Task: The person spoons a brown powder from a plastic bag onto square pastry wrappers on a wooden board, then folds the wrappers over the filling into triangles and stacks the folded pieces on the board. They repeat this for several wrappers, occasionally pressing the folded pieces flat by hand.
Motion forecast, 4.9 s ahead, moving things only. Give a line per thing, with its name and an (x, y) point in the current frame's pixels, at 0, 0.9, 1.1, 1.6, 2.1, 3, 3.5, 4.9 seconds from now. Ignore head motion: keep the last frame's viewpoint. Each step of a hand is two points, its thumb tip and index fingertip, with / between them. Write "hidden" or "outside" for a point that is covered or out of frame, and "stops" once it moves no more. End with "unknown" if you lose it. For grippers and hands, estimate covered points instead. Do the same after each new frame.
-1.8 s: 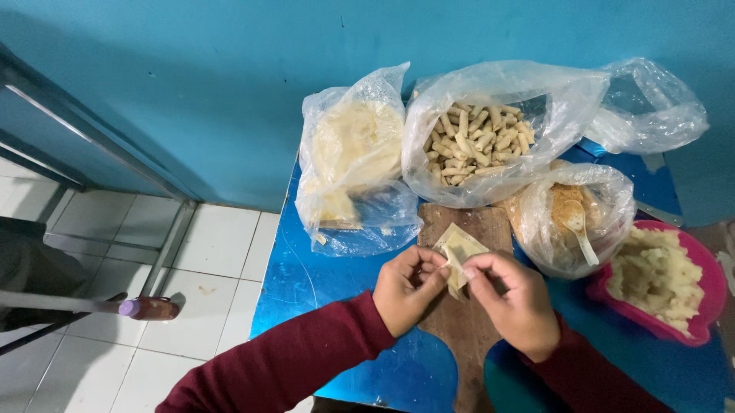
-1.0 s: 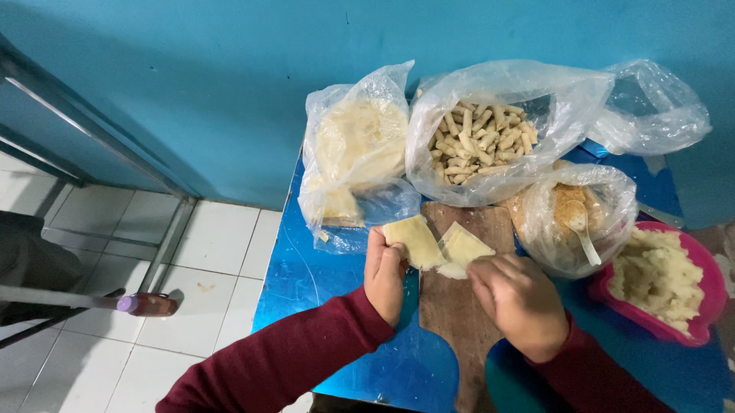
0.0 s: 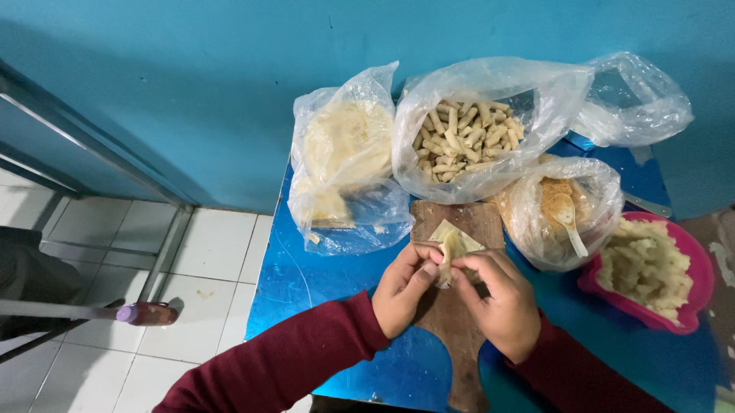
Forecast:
thin stack of pastry wrappers: (448, 255) (444, 252) (446, 250) (447, 250) (448, 248) (446, 252) (441, 264) (423, 256)
left hand: (431, 268)/(441, 262) (441, 272)/(437, 268) (444, 280)/(436, 267) (443, 275)/(439, 270) (442, 277)/(437, 270) (439, 280)/(439, 273) (432, 278)/(431, 268) (404, 250)/(415, 241)
right hand: (451, 273)/(458, 259) (456, 273)/(454, 261) (453, 279)/(454, 262) (452, 277)/(453, 262) (454, 278)/(456, 262) (458, 274)/(457, 262) (462, 272)/(452, 260) (528, 228)/(526, 231)

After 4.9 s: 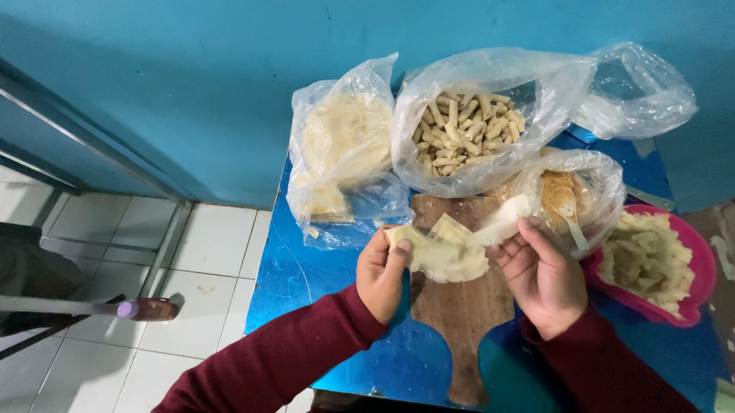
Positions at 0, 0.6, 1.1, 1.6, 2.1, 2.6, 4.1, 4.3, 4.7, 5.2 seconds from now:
thin stack of pastry wrappers: (423, 250) (404, 234) (416, 242) (453, 262) (427, 245) (408, 238) (465, 273) (465, 272) (467, 287) (451, 273)
single pastry wrapper: (501, 223) (449, 257) (453, 269) (453, 248) stops
single pastry wrapper: hidden hidden hidden hidden (481, 243) (511, 230) (458, 300) stops
left hand: (404, 244)/(414, 235) (398, 236)/(406, 228) (416, 248)/(421, 236) (448, 277)/(442, 260) (411, 237)/(414, 232) (397, 232)/(398, 216) (447, 275)/(440, 249) (446, 281)/(453, 264) (454, 289)/(464, 276) (448, 282)/(453, 278)
right hand: (528, 221)/(527, 225) (457, 287)/(458, 283) (448, 294)/(461, 274) (462, 274)/(458, 257) (510, 237)/(506, 230) (525, 235)/(526, 224) (480, 286)/(482, 234) (487, 275)/(488, 258) (492, 284)/(486, 292) (469, 285)/(472, 260)

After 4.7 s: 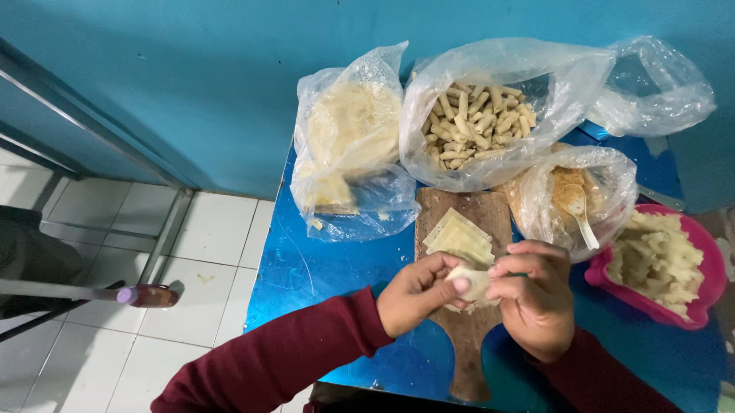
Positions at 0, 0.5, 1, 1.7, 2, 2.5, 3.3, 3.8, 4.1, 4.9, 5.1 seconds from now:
thin stack of pastry wrappers: (473, 283) (456, 269) (454, 273) (450, 277) (454, 284) (453, 274) (449, 276) (451, 275) (451, 277) (464, 281) (461, 283)
left hand: (460, 285)/(469, 272) (453, 278)/(458, 274) (455, 283)/(449, 272) (453, 290)/(453, 279) (453, 293)/(452, 278) (450, 275)/(455, 270) (453, 277)/(447, 256) (451, 276)/(448, 240) (449, 269)/(442, 254) (456, 292)/(446, 279) (451, 294)/(450, 270)
right hand: (498, 281)/(492, 289) (475, 281)/(480, 257) (472, 277)/(472, 265) (463, 284)/(469, 263) (468, 283)/(470, 272) (477, 276)/(477, 266) (464, 281)/(471, 271) (464, 284)/(472, 277) (470, 288)/(482, 258) (476, 285)/(484, 279) (471, 292)/(484, 280)

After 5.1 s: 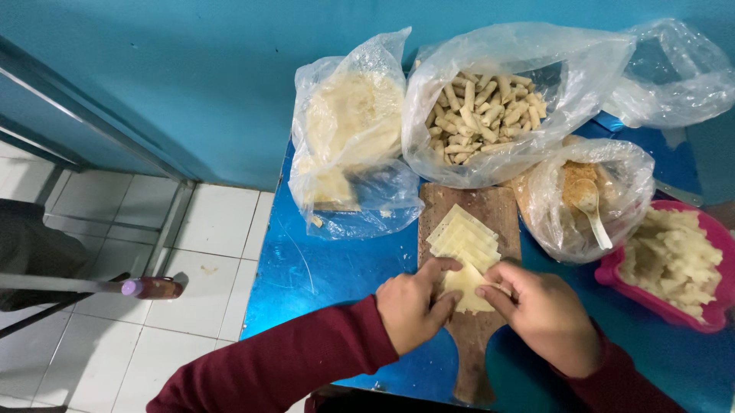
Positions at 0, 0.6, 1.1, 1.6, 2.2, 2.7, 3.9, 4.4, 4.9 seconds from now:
thin stack of pastry wrappers: (466, 286) (472, 287) (472, 301) stops
thick stack of pastry wrappers: (332, 189) (332, 189) (332, 189) (337, 196) (335, 199) (399, 247) (481, 246) (477, 247) (472, 246)
left hand: (456, 295)/(454, 270) (461, 308)/(458, 291) (322, 208)/(330, 190) (335, 208)/(347, 178) (320, 196)/(327, 183) (369, 245)/(366, 211) (466, 279)/(469, 272) stops
right hand: (476, 293)/(490, 279) (475, 293)/(497, 268) (481, 279)/(508, 252) (476, 274)/(500, 245) (474, 274)/(496, 247) (461, 303)/(481, 252) (486, 285)/(494, 270) (487, 281)/(492, 267) (482, 284)/(488, 266)

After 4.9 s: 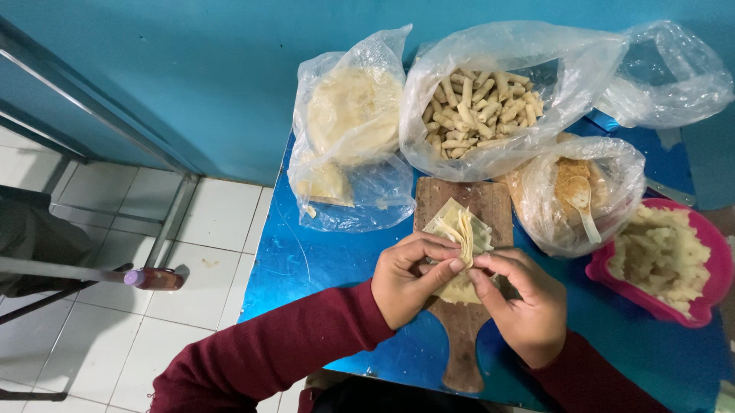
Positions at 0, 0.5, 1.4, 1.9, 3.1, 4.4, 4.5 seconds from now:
thick stack of pastry wrappers: (464, 237) (466, 238) (371, 206) (358, 200) stops
pale pastry wrapper sheets: hidden hidden (491, 249) (488, 257) (434, 233) (440, 239) (454, 252)
single pastry wrapper: hidden hidden hidden hidden (493, 240) (463, 294) (467, 304)
left hand: (455, 266)/(457, 260) (459, 268)/(458, 258) (356, 199)/(364, 182) (476, 286)/(465, 278) (418, 217)/(405, 229) (429, 249)/(420, 211) (439, 261)/(425, 218)
right hand: (473, 274)/(479, 256) (481, 274)/(481, 258) (517, 235)/(506, 226) (506, 242)/(506, 230) (517, 255)/(518, 243) (482, 301)/(490, 256) (486, 299)/(495, 240)

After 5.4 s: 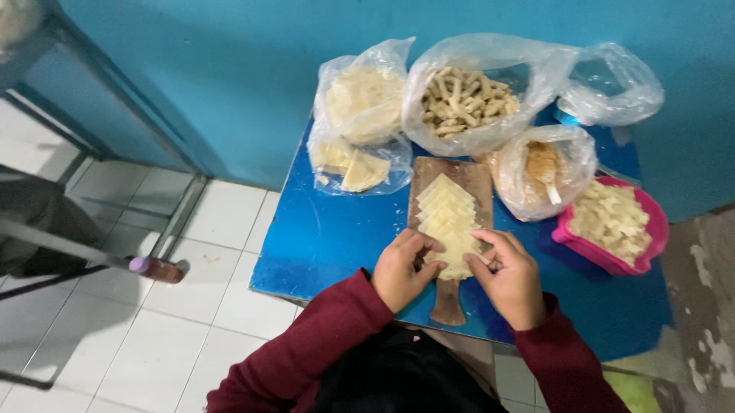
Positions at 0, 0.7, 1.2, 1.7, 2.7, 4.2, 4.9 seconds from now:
left hand: (444, 265)/(438, 249) (440, 265)/(435, 252) (440, 264)/(436, 252) (439, 264)/(433, 252) (439, 262)/(435, 249) (450, 284)/(444, 271) (450, 278)/(440, 272)
right hand: (465, 256)/(473, 231) (573, 256)/(587, 220) (569, 260)/(589, 234) (577, 259)/(592, 243) (573, 264)/(607, 259) (597, 258)/(619, 242) (629, 277)/(609, 252)

